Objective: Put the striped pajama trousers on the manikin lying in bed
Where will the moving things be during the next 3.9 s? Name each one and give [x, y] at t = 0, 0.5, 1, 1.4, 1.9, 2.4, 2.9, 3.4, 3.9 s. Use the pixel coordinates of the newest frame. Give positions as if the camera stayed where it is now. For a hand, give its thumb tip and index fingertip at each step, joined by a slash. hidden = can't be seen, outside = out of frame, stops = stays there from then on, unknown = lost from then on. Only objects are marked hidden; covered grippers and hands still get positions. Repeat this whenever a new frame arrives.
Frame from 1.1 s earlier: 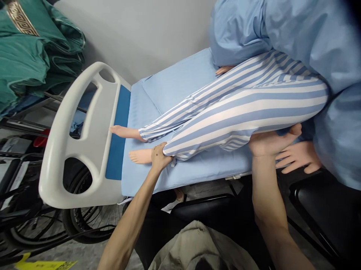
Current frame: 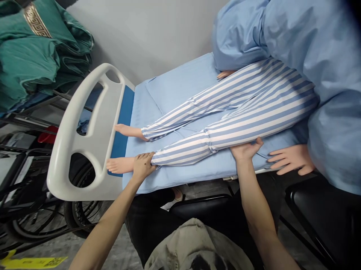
life-size manikin: [243, 127] [237, 127] [221, 134] [214, 133] stops
blue and white striped pajama trousers: [225, 122] [221, 123] [213, 126] [209, 127] [207, 129] [206, 129] [202, 130] [199, 131] [197, 130]
left hand: [154, 163]/[155, 154] [155, 161]/[156, 153] [153, 161]/[156, 154] [153, 160]/[156, 152] [153, 160]/[156, 153] [166, 154]/[164, 143] [175, 141]/[176, 143] [168, 139]/[170, 141] [163, 142]/[166, 144]
right hand: [259, 137]/[250, 128] [258, 137]/[248, 130] [251, 140]/[245, 140] [214, 145]/[215, 137] [208, 134]/[207, 135] [213, 136]/[212, 133] [212, 133]/[217, 136] [212, 133]/[218, 136] [209, 130]/[216, 132]

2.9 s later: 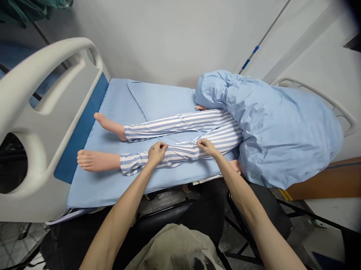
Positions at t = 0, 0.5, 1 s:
left hand: [167, 146]/[167, 148] [164, 143]/[163, 145] [160, 144]/[158, 147]

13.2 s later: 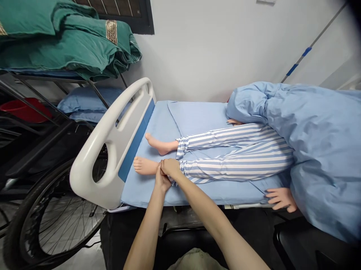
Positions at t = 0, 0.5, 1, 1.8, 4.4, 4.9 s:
life-size manikin: [248, 164] [247, 163] [251, 167] [246, 162] [242, 158] [240, 163]
left hand: [162, 163]/[168, 162] [163, 166]/[170, 166] [165, 176]/[171, 176] [154, 144]/[157, 145] [156, 135]/[152, 138] [142, 159]/[139, 152]

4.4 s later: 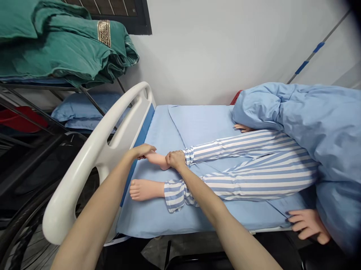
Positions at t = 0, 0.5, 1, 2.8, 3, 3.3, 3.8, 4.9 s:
life-size manikin: [262, 178] [259, 184] [278, 194] [281, 192] [281, 190] [278, 189] [278, 192] [263, 185]
left hand: [157, 148]/[153, 152] [141, 182]/[138, 171] [139, 179]/[137, 177] [143, 180]/[139, 176] [143, 178]/[140, 177] [146, 177]/[144, 180] [140, 178]/[145, 179] [138, 179]/[142, 182]
right hand: [169, 155]/[171, 156] [167, 162]/[171, 160] [157, 190]/[164, 186] [170, 183]/[172, 184] stops

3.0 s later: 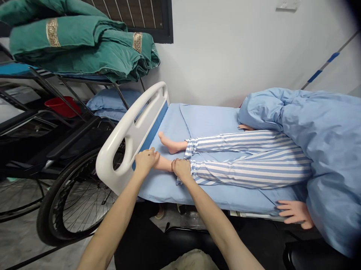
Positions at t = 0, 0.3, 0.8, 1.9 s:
life-size manikin: [262, 168] [261, 168] [260, 169] [251, 165]

